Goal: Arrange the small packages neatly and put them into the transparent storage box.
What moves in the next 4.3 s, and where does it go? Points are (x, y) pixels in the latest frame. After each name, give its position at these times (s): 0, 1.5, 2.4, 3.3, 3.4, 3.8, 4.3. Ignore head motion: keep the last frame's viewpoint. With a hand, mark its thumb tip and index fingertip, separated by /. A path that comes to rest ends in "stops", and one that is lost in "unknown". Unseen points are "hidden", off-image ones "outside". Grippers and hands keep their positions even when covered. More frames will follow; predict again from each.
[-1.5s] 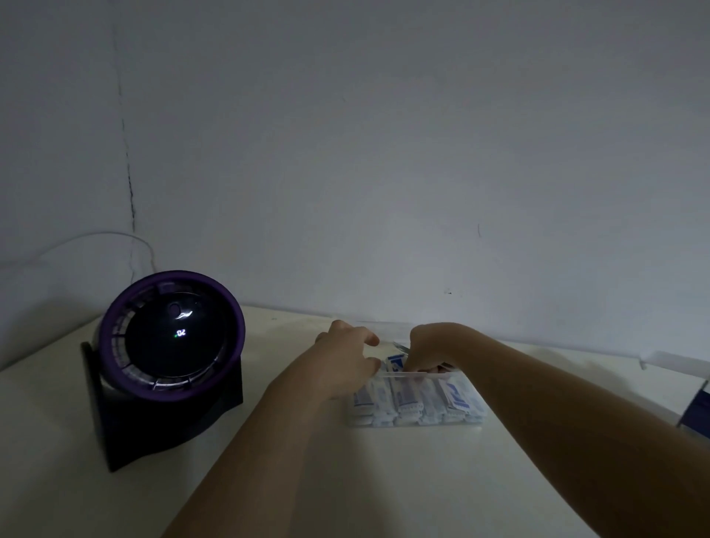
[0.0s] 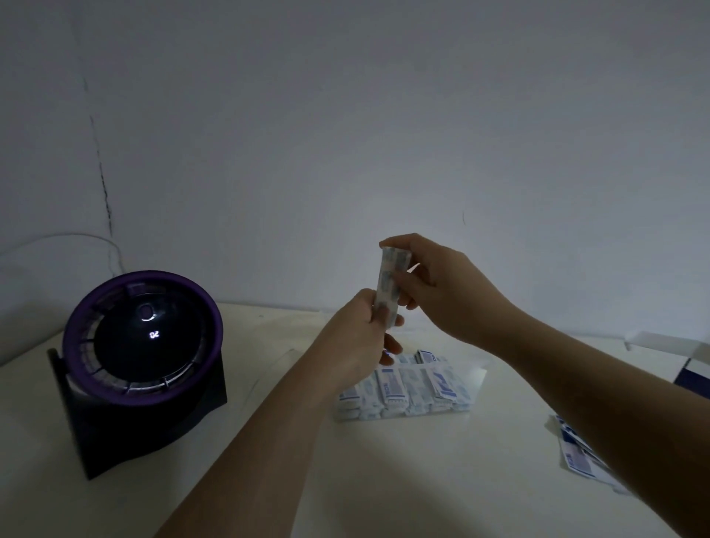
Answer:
bunch of blue-and-white packets: (585, 453) hidden (589, 444) (494, 506) (494, 501) (526, 493) (533, 489)
left hand: (387, 299)/(395, 297) (362, 343)/(363, 327) (495, 422)/(510, 424) (436, 472)/(437, 453) (444, 464)/(439, 446) (482, 522)/(473, 473) (452, 466)/(442, 470)
right hand: (396, 260)/(379, 237) (413, 354)/(411, 333) (569, 451)/(566, 419) (464, 501)/(476, 491) (466, 486)/(482, 490) (496, 454)/(487, 467) (515, 441)/(498, 447)

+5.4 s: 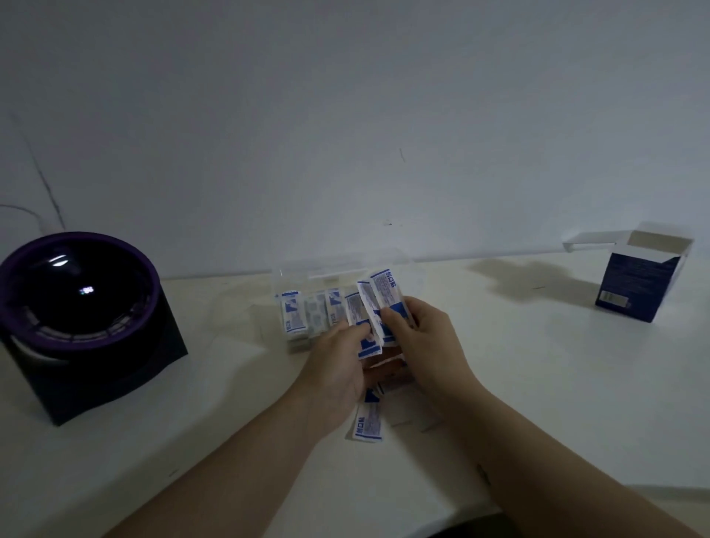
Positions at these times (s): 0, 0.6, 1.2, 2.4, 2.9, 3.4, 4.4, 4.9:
bunch of blue-and-white packets: (375, 313) (359, 317) (367, 339) (348, 309) (313, 303) (355, 323) (345, 322) (325, 314)
blue-and-white packet: (368, 417) (368, 417) (368, 417) (368, 417) (369, 403) (362, 313) hidden hidden
blue-and-white packet: hidden hidden hidden (400, 370) (400, 370) (400, 370) (393, 308) (329, 318)
few pale white packets: (408, 410) (408, 410) (408, 410) (408, 410) (408, 410) (408, 410) (408, 410) (401, 396)
left hand: (373, 322)/(394, 305) (369, 307)/(392, 307) (378, 307)/(399, 308) (360, 284)/(378, 292) (322, 274)/(341, 287) (379, 302)/(388, 316) (376, 294)/(370, 310) (337, 289)/(344, 293)
right hand: (384, 304)/(376, 317) (367, 319)/(373, 280) (374, 327)/(361, 307) (378, 315)/(375, 323) (366, 394)/(377, 378) (384, 291)/(378, 302) (393, 319)/(396, 323) (381, 392)/(412, 373)

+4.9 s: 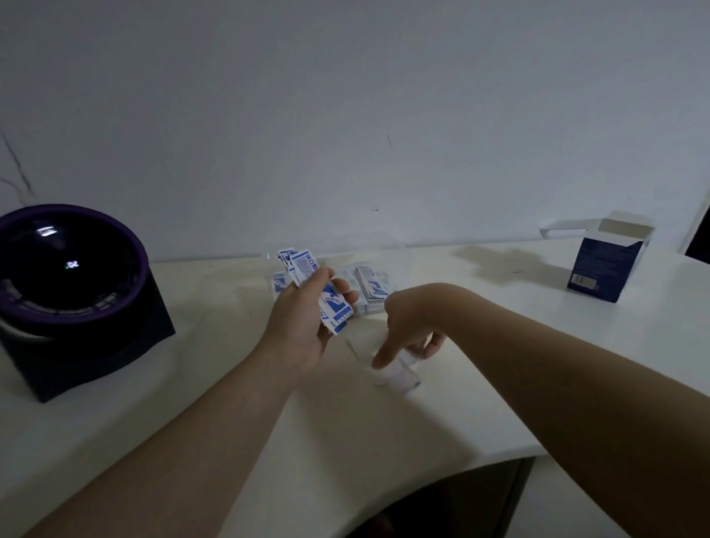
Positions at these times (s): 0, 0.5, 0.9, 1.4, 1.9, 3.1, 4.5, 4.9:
bunch of blue-and-white packets: (316, 291) (317, 293) (342, 307) (355, 314) (338, 315) (351, 310) (253, 221) (244, 205)
few pale white packets: (390, 364) (394, 338) (357, 269) (385, 280) (415, 275) (399, 286) (300, 269) (302, 293)
left hand: (328, 267)/(335, 271) (345, 279)/(344, 281) (371, 297)/(368, 301) (373, 299)/(379, 297) (348, 297)/(362, 288) (383, 305)/(381, 312) (278, 228)/(283, 246) (269, 209)/(277, 220)
right hand: (369, 365)/(399, 348) (384, 339)/(393, 338) (345, 273)/(356, 289) (373, 273)/(357, 286) (398, 274)/(393, 265) (386, 264)/(345, 272) (307, 273)/(299, 267) (297, 247)/(289, 244)

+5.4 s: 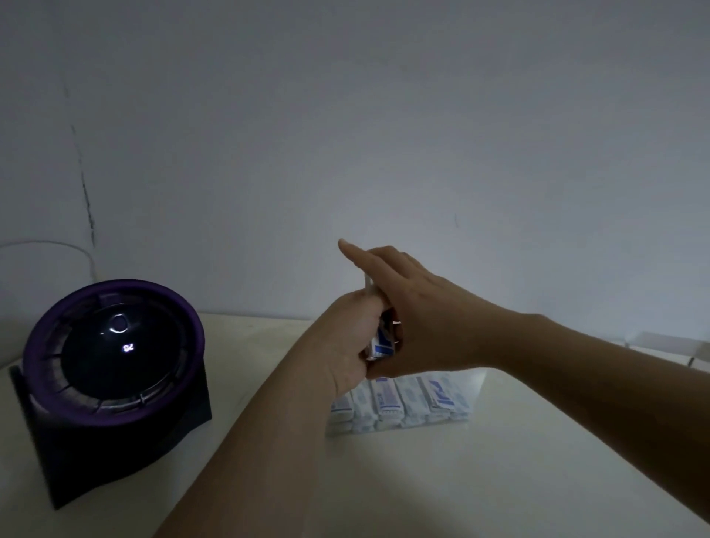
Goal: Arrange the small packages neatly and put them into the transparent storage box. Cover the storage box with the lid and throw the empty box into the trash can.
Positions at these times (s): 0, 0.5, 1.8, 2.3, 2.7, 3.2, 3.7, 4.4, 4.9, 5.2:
bunch of blue-and-white packets: (378, 329) (385, 285) (434, 326) (434, 372) (435, 387) stops
left hand: (400, 288)/(422, 305) (414, 290)/(412, 295) (386, 338)/(405, 324) (387, 357)/(406, 354) (388, 357)/(404, 353) (386, 350)/(403, 348) (322, 338)/(336, 312) (317, 342)/(330, 321) (294, 271)/(299, 258) (362, 297)/(369, 281)
right hand: (360, 373)/(337, 233) (400, 288)/(384, 250) (437, 324)/(434, 318) (440, 366)/(436, 369) (423, 361)/(435, 371) (420, 322)/(426, 323) (449, 305)/(436, 320) (441, 311)/(444, 296) (452, 297)/(446, 272) (445, 373)/(435, 327)

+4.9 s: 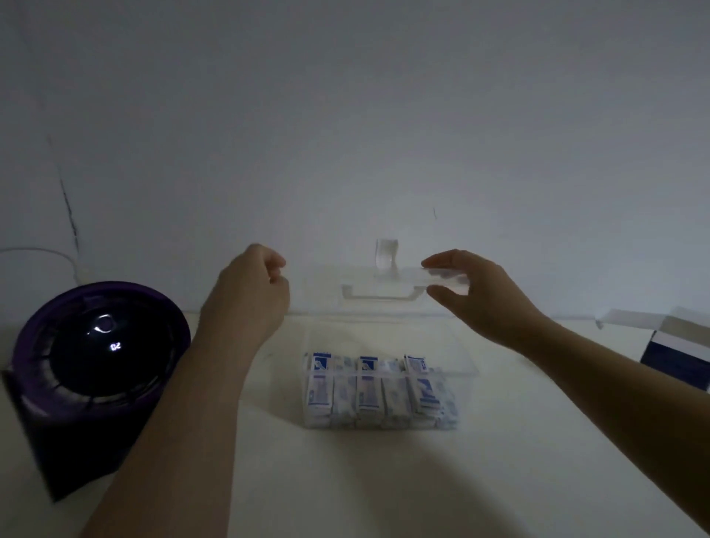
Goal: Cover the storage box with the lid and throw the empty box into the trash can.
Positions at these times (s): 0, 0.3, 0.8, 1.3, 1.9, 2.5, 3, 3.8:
transparent storage box with hinged lid: (384, 379) (382, 380) (378, 381) (376, 373) (405, 328) (399, 318) stops
blue cardboard box: (679, 355) (679, 355) (679, 355) (679, 355) (679, 355) (679, 355) outside outside
left hand: (274, 267)/(280, 255) (340, 289)/(348, 273) (348, 316)/(355, 311) (349, 313)/(358, 308) (397, 284)/(395, 285) (506, 314)/(509, 310) (604, 404)/(604, 397) outside
right hand: (426, 285)/(420, 262) (421, 356)/(411, 314) (392, 372)/(391, 311) (390, 367)/(387, 334) (430, 312)/(425, 289) (628, 296)/(635, 272) (690, 387)/(686, 366) outside

